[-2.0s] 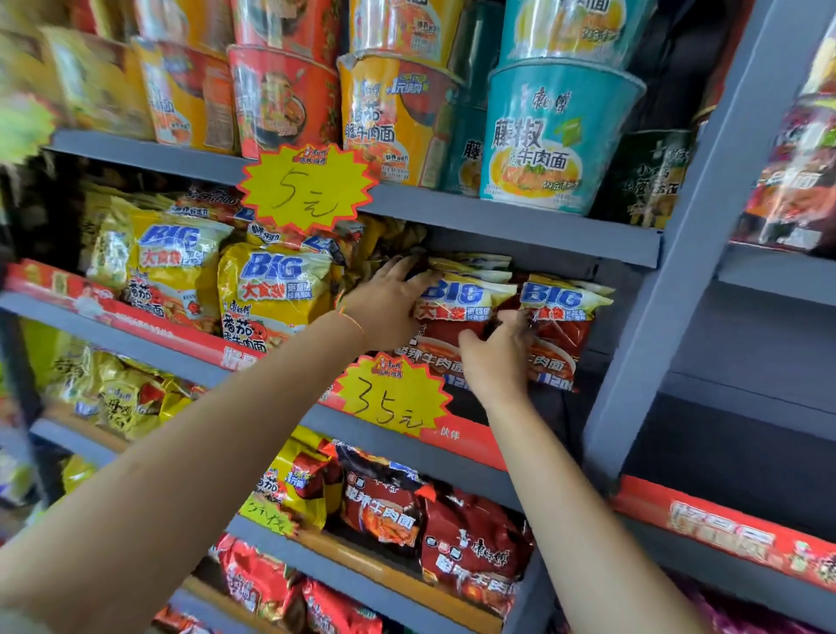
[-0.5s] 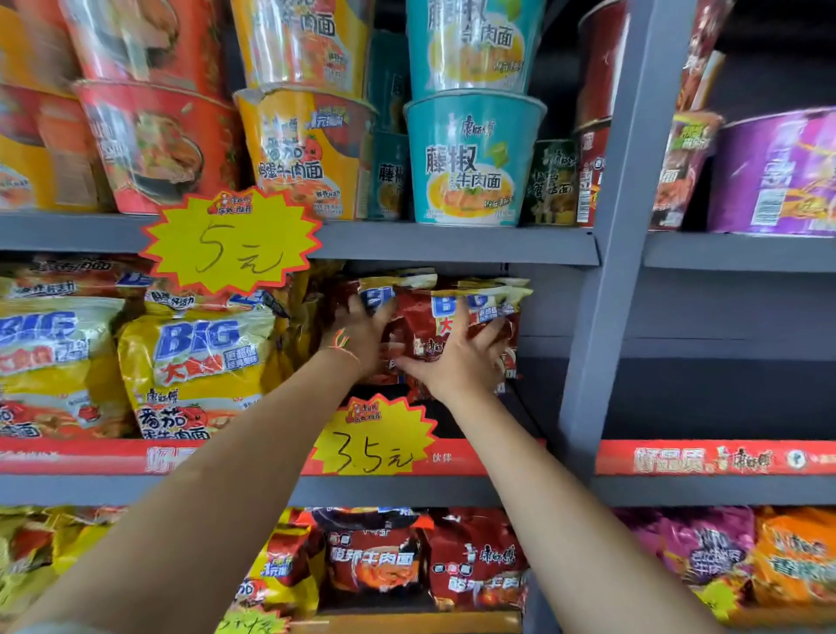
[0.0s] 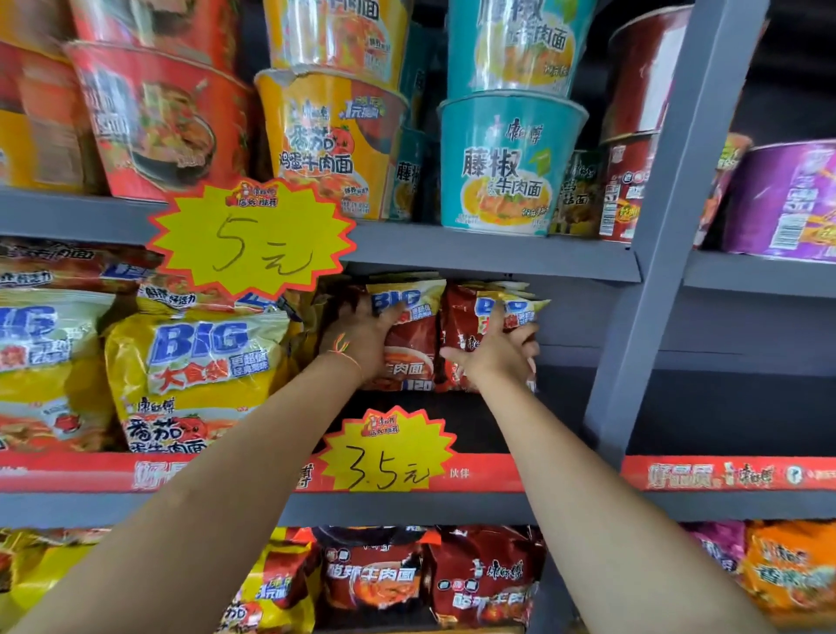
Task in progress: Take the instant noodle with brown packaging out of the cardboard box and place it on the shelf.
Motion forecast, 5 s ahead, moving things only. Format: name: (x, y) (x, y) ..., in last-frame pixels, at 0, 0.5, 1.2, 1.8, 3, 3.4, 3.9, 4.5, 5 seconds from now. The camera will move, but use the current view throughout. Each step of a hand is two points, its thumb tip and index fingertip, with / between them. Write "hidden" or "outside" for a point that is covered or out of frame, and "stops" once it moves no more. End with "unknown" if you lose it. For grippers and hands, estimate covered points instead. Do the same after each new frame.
brown BIG noodle packet: (389, 335) (399, 335) (450, 345) stops
brown BIG noodle packet: (489, 337) (487, 341) (555, 425) stops
left hand: (388, 367)/(401, 299) (402, 359)/(403, 293) (370, 345)/(372, 319) unknown
right hand: (440, 348)/(501, 301) (448, 355)/(485, 300) (418, 351)/(414, 348) unknown

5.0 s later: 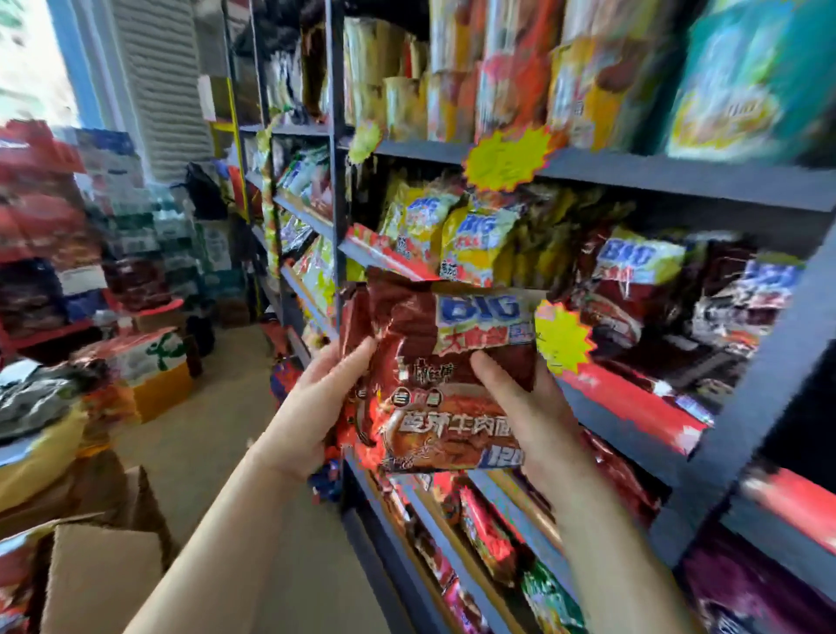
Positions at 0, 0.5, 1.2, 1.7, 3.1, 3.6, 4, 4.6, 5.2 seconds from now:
stack of brown BIG noodle packets: (444, 376) (505, 276) (588, 263) (598, 279) (584, 264) stops
left hand: (374, 347)/(391, 346) (503, 285)/(507, 255) (568, 280)/(563, 236) (570, 285)/(587, 250) (437, 323)/(451, 324) outside outside outside outside
right hand: (465, 356)/(478, 333) (525, 267)/(578, 249) (581, 289)/(645, 257) (588, 285)/(673, 287) (501, 306)/(493, 307) (96, 581)/(88, 596) outside outside outside

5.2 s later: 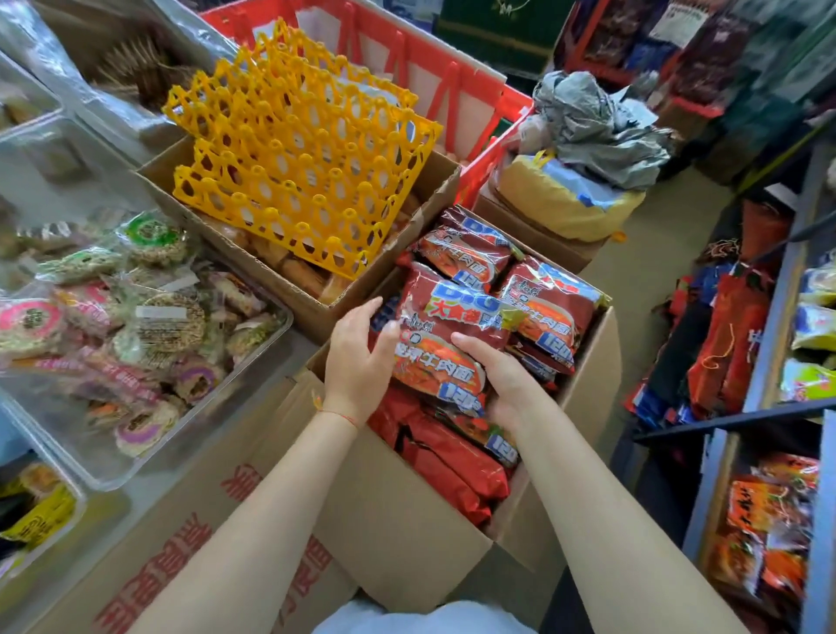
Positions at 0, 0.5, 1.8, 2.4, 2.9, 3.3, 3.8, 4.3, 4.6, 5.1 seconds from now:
stack of brown BIG noodle packets: (444, 340) (645, 441) hidden hidden hidden hidden hidden hidden hidden hidden
left hand: (392, 319)/(380, 297) (613, 388)/(610, 401) unknown
right hand: (448, 341)/(441, 346) (692, 448)/(643, 432) unknown

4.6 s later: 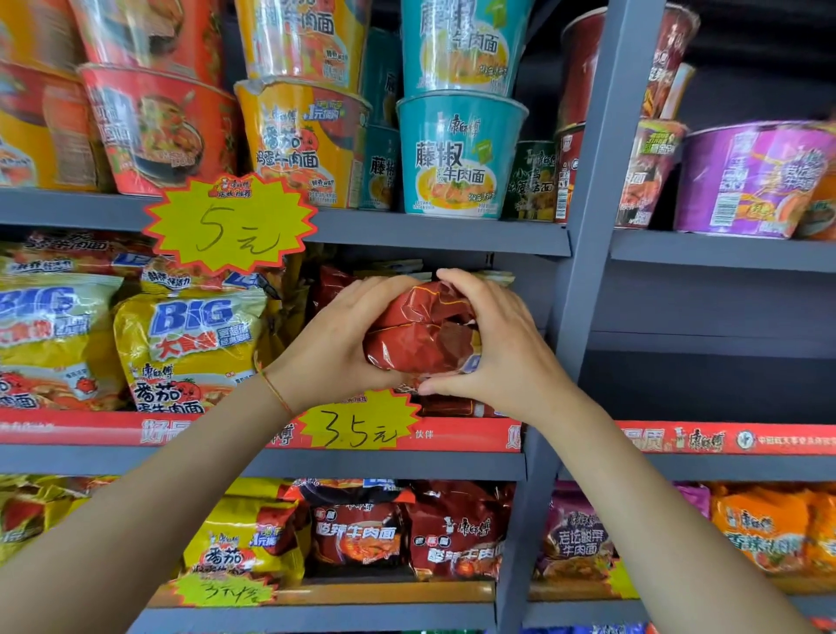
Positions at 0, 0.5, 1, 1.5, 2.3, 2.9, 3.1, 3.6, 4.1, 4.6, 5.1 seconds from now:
brown BIG noodle packet: (451, 407) (451, 407) (451, 406) (451, 406) hidden hidden (478, 303) (464, 327) (473, 322) (428, 307) hidden
stack of brown BIG noodle packets: (421, 329) (430, 334) (447, 339) (478, 325) (489, 332) (471, 351) (468, 361) (466, 379) (472, 381) (466, 364) (468, 354)
left hand: (420, 374)/(421, 284) (362, 291)/(371, 294) (371, 353)/(376, 362) (429, 410)/(409, 401) (407, 340)/(410, 351) (408, 305)/(419, 311) (405, 298)/(418, 305) (413, 288)/(425, 292) (409, 286)/(420, 286) (411, 294)/(414, 296) (407, 291)/(412, 300)
right hand: (416, 391)/(436, 273) (433, 370)/(473, 284) (434, 357)/(492, 281) (460, 327)/(546, 283) (482, 344)/(562, 285) (477, 385)/(482, 311) (470, 394)/(472, 320) (478, 413)/(459, 344) (476, 415)/(448, 332) (444, 382)/(426, 302) (485, 353)/(469, 293)

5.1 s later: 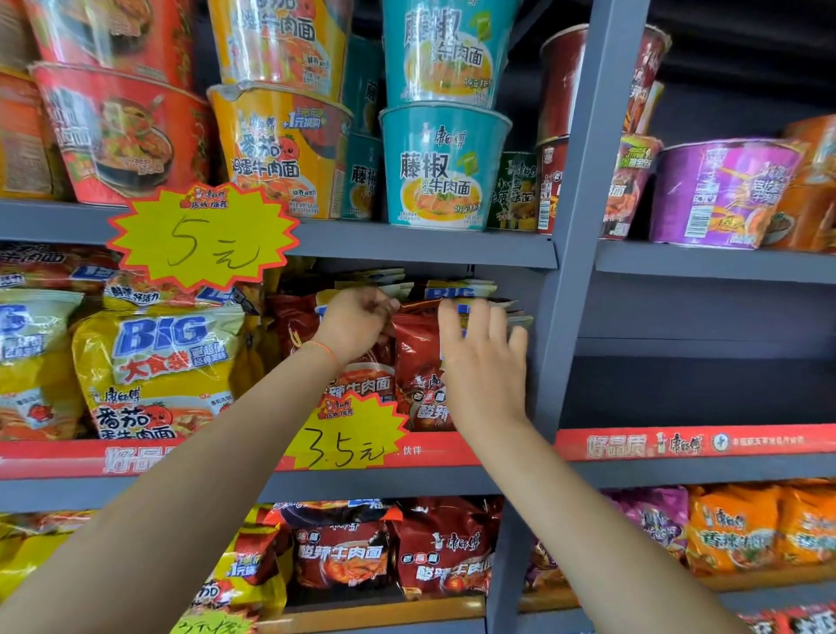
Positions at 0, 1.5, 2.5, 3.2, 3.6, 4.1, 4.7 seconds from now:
stack of brown BIG noodle packets: (346, 359) (353, 353) (353, 350) (393, 369) (420, 383) hidden hidden
stack of brown BIG noodle packets: (455, 366) (456, 353) (459, 356) (496, 366) (504, 376) stops
left hand: (391, 302)/(396, 312) (351, 386)/(385, 288) (379, 360)/(382, 281) (354, 347)/(359, 315) (295, 423)/(285, 371) unknown
right hand: (472, 365)/(455, 304) (418, 391)/(438, 300) (385, 373)/(439, 288) (401, 352)/(413, 306) (358, 432)/(342, 381) unknown

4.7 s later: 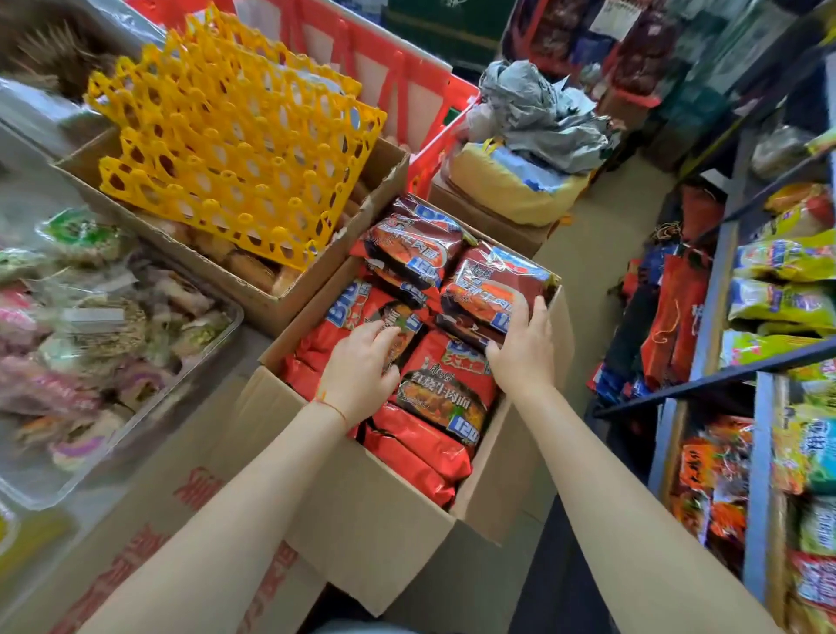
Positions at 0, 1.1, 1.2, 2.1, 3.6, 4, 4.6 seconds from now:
brown BIG noodle packet: (496, 288) (400, 338) (391, 341) (624, 445) hidden hidden hidden
brown BIG noodle packet: (470, 329) (488, 304) (489, 306) (712, 372) hidden hidden hidden
left hand: (393, 367)/(394, 328) (396, 341)/(395, 330) (388, 337)/(386, 329) (592, 339)/(605, 376) unknown
right hand: (491, 341)/(518, 293) (500, 352)/(518, 342) (495, 353)/(513, 343) (794, 451)/(789, 467) unknown

